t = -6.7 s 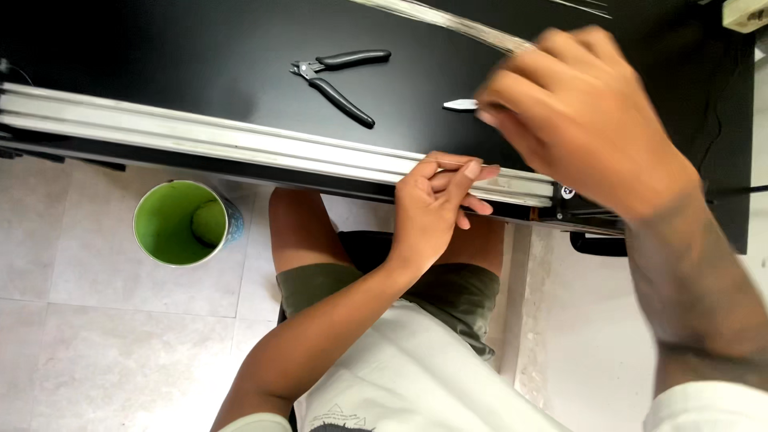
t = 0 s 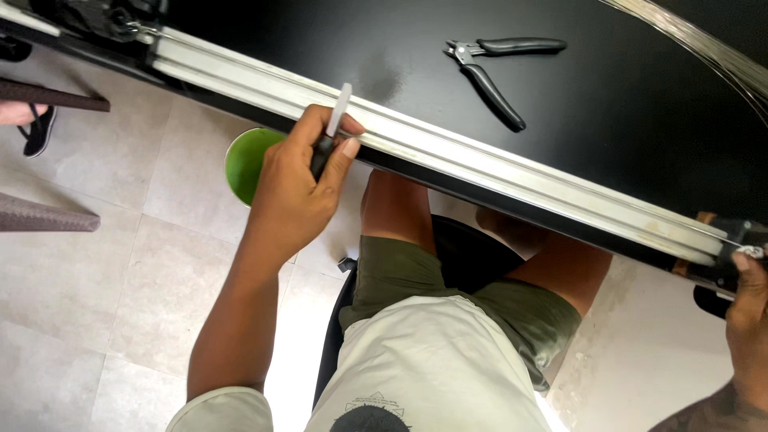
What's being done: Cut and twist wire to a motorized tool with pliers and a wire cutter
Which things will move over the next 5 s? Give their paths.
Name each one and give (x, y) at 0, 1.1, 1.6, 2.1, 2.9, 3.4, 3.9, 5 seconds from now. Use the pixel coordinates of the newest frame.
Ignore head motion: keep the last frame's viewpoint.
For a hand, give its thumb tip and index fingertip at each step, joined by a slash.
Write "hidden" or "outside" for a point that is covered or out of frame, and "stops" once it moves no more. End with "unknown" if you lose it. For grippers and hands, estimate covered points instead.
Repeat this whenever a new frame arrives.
black-handled flat-nose pliers: (329, 136) (335, 140) (337, 140) (340, 140) (493, 205) (512, 212) (546, 221) (568, 230)
long thin silver wire: (438, 138) (434, 139) (434, 138) (431, 139) (415, 143) stops
left hand: (352, 141)/(355, 142) (356, 141)/(356, 146) (359, 143)/(358, 147) (357, 145)/(360, 144) (489, 213)/(494, 187) (505, 220)/(509, 194) (535, 229)/(536, 207) (555, 227)/(545, 215)

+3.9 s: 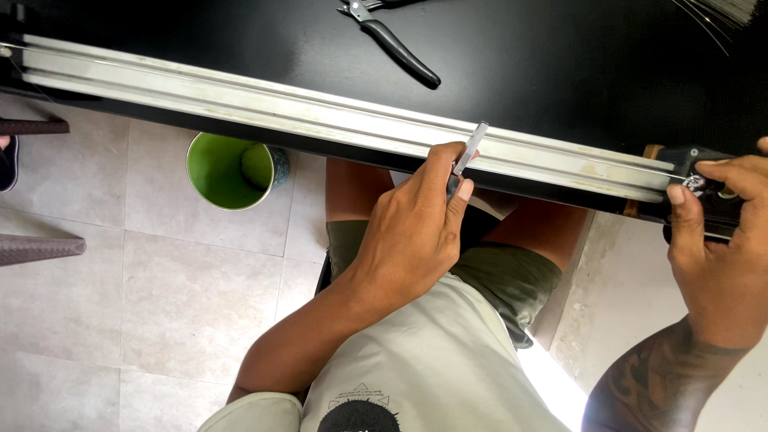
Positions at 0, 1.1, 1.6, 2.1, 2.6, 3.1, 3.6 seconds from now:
black-handled wire cutter: (383, 24) (383, 24) (383, 24) (383, 24) (383, 24) (383, 24) outside
black-handled flat-nose pliers: (458, 173) (486, 178) (492, 178) (500, 178) (468, 219) (487, 45) (420, 61)
left hand: (465, 184)/(467, 160) (488, 178)/(480, 166) (485, 175)/(483, 167) (487, 175)/(487, 167) (467, 232)/(473, 193) (224, 173)/(235, 142) (42, 81)/(67, 52)
right hand: (680, 179)/(709, 165) (699, 172)/(728, 173) (723, 182)/(713, 167) (696, 188)/(740, 155) (513, 301)/(520, 240) (525, 83)/(513, 36) outside

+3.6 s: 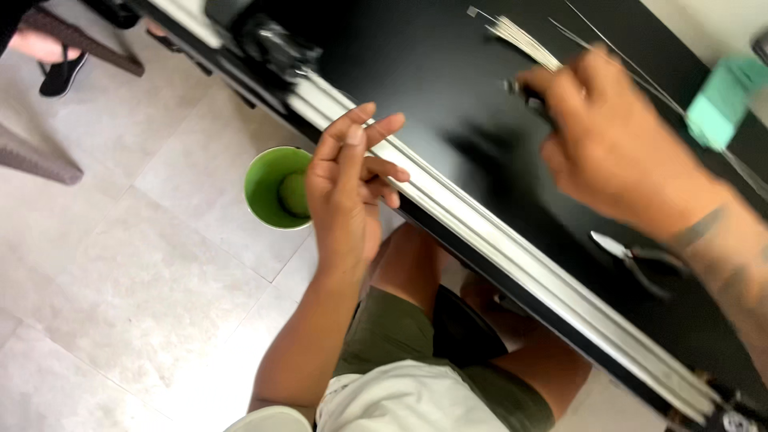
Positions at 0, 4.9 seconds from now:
black-handled wire cutter: (533, 98) (757, 344)
long thin silver wire: (480, 221) (647, 109)
left hand: (357, 130)/(372, 112) outside
right hand: (557, 137)/(532, 80) outside

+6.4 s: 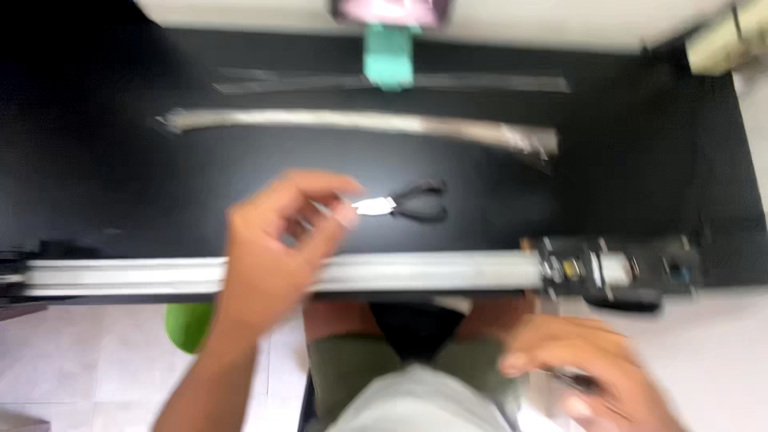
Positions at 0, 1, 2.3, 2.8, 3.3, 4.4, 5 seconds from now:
black-handled wire cutter: (575, 380) (533, 298) hidden (203, 354) outside (22, 294) (18, 308)
left hand: (345, 202)/(352, 187) (507, 268)/(547, 270) (354, 406)/(370, 397) outside/(416, 423) outside/(24, 383) (17, 326)/(52, 286) (6, 332)/(32, 312)
right hand: (561, 380)/(512, 360) (551, 286)/(513, 273) (292, 348)/(281, 326) (215, 357)/(199, 352) (44, 278)/(2, 276) (19, 307)/(46, 293) (21, 310)/(50, 298)

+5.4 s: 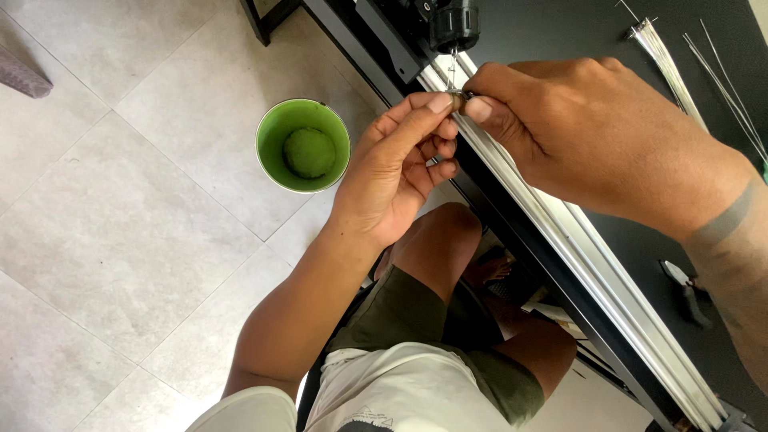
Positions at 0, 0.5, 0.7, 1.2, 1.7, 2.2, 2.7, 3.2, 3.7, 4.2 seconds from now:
black-handled wire cutter: (467, 96) (483, 106) (500, 120) (498, 119) (515, 137) (524, 137) (478, 116) (507, 167) (399, 211) (702, 189)
left hand: (443, 104)/(453, 103) (435, 87)/(464, 73) (454, 69)/(477, 74) (465, 66)/(460, 88) (472, 63)/(478, 83) (470, 62)/(483, 77) (458, 75)/(474, 90) (456, 85)/(473, 86) (274, 138)/(261, 116) (441, 195)/(453, 187)
right hand: (478, 111)/(503, 119) (483, 101)/(482, 138) (492, 92)/(485, 144) (500, 95)/(460, 144) (502, 101)/(487, 143) (490, 101)/(487, 148) (483, 119)/(429, 146) (514, 192)/(456, 205) (385, 210)/(385, 193) (635, 210)/(661, 174)

